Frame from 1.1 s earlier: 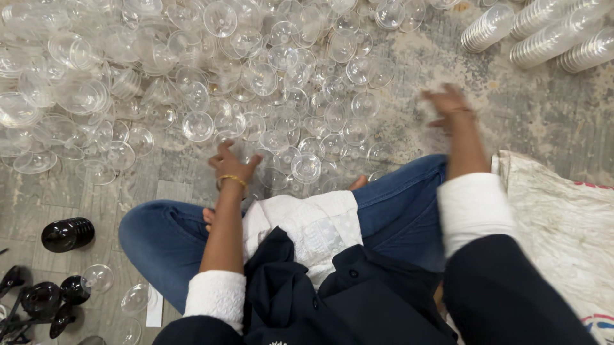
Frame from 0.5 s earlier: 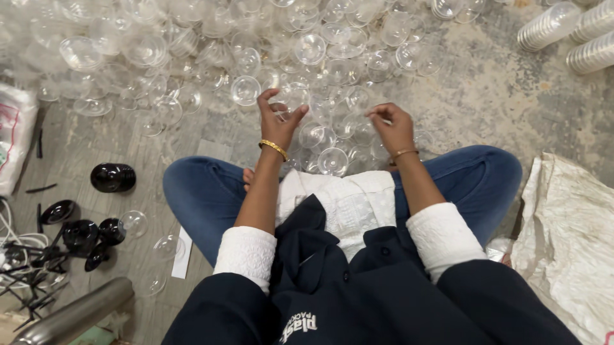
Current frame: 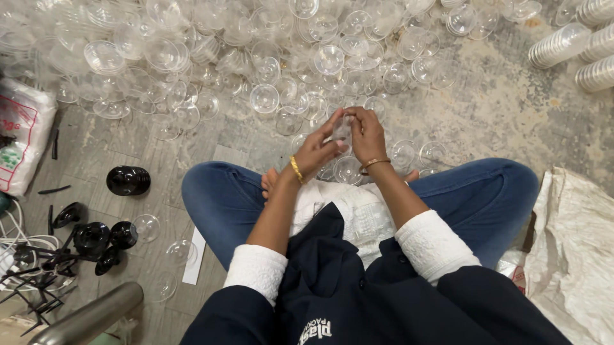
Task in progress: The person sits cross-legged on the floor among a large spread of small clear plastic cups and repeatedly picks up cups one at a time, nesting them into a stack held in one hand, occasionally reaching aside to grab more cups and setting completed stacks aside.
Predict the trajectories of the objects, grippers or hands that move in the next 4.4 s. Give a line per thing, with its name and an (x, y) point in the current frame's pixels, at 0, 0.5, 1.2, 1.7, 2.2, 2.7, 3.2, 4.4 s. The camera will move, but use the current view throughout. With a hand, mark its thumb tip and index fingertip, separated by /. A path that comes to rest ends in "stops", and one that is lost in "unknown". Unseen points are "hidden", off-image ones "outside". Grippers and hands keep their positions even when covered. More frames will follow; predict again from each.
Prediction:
stack of clear plastic cups: (340, 129) (330, 123) (329, 132) (321, 131) (312, 128) (301, 126) stops
clear plastic cup: (328, 59) (328, 59) (328, 59) (328, 59) (328, 59) (328, 59) (330, 67) (317, 96)
left hand: (342, 144)/(339, 110) (327, 115)/(326, 96) (329, 124)/(327, 107) (320, 117)/(315, 108) (319, 117)/(309, 110) (306, 114)/(295, 109) stops
right hand: (354, 120)/(348, 112) (361, 142)/(362, 131) (342, 143)/(336, 128) (359, 92)/(364, 93) (333, 114)/(334, 114) (359, 64)/(354, 56) (335, 89)/(328, 70) (327, 122)/(320, 92)

